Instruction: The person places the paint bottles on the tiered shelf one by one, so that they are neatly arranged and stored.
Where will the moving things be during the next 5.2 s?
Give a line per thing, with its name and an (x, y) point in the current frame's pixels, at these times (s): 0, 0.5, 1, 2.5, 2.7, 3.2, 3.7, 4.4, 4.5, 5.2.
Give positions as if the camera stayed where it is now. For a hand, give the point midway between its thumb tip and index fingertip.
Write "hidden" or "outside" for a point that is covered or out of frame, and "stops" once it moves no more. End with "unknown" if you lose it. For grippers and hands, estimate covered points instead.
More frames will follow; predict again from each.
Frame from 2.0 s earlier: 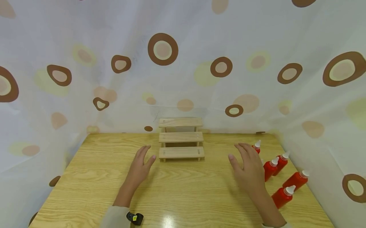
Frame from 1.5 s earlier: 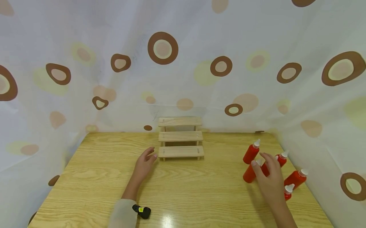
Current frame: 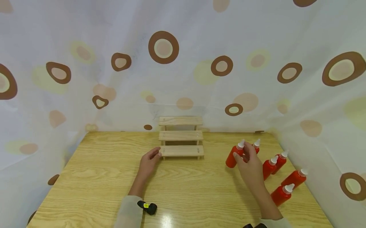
red paint bottle with white cap: (235, 156) (208, 136) (189, 121) (175, 113) stops
right hand: (240, 145) (214, 126) (195, 111) (180, 103) (184, 104) (201, 115) (237, 138) (285, 173) (287, 177) (287, 184)

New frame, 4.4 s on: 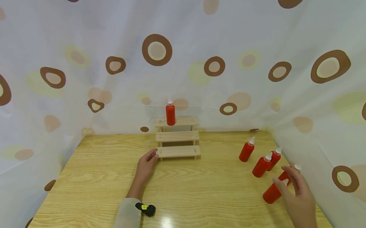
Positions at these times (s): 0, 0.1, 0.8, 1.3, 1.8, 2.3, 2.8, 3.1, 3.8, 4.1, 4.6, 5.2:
red paint bottle with white cap: (273, 193) (273, 193) (273, 193) (267, 190) (251, 171) (230, 151) (211, 135) (203, 126) (189, 115) (186, 113) stops
right hand: (279, 168) (281, 172) (281, 180) (275, 176) (257, 160) (237, 141) (218, 125) (209, 116) (194, 104) (190, 103) (190, 103) (196, 106)

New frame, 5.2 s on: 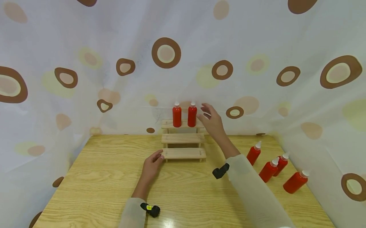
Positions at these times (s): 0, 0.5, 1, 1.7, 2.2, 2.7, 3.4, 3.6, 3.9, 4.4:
red paint bottle with white cap: (268, 171) (268, 171) (268, 171) (268, 171) (271, 173) (269, 172) (256, 163) (250, 159) (239, 153) (219, 144)
right hand: (203, 109) (224, 119) (258, 139) (276, 159) (274, 162) (272, 161) (261, 153) (255, 149) (243, 143) (224, 135)

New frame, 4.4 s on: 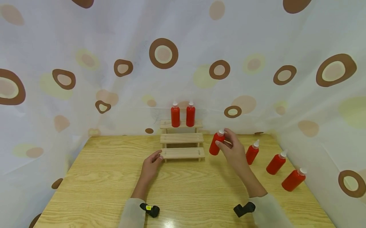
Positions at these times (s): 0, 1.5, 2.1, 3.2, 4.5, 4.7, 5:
red paint bottle with white cap: (217, 143) (178, 129) stops
right hand: (222, 134) (182, 121) (179, 122) (204, 130) (258, 150) (257, 148) (256, 146)

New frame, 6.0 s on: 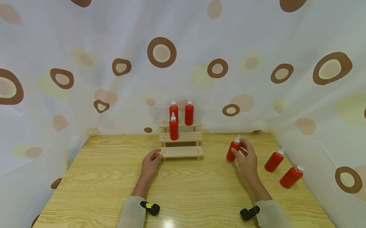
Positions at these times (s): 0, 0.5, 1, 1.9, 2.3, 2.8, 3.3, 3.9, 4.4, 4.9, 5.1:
red paint bottle with white cap: (233, 150) (221, 142) (205, 134) (189, 128) stops
right hand: (238, 142) (226, 135) (209, 126) (192, 120) (193, 120) (194, 120) (204, 122) (240, 138) (275, 155) (298, 163) (300, 165)

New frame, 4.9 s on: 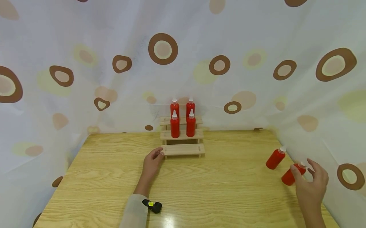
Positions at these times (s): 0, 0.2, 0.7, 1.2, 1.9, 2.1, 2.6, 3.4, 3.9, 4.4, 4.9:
red paint bottle with white cap: (292, 175) (292, 175) (293, 174) (290, 173) (261, 156) (248, 151) (218, 143) (184, 139) (176, 141) stops
right hand: (299, 160) (302, 162) (301, 164) (299, 163) (267, 148) (254, 144) (224, 135) (187, 131) (179, 133) (178, 134) (186, 134)

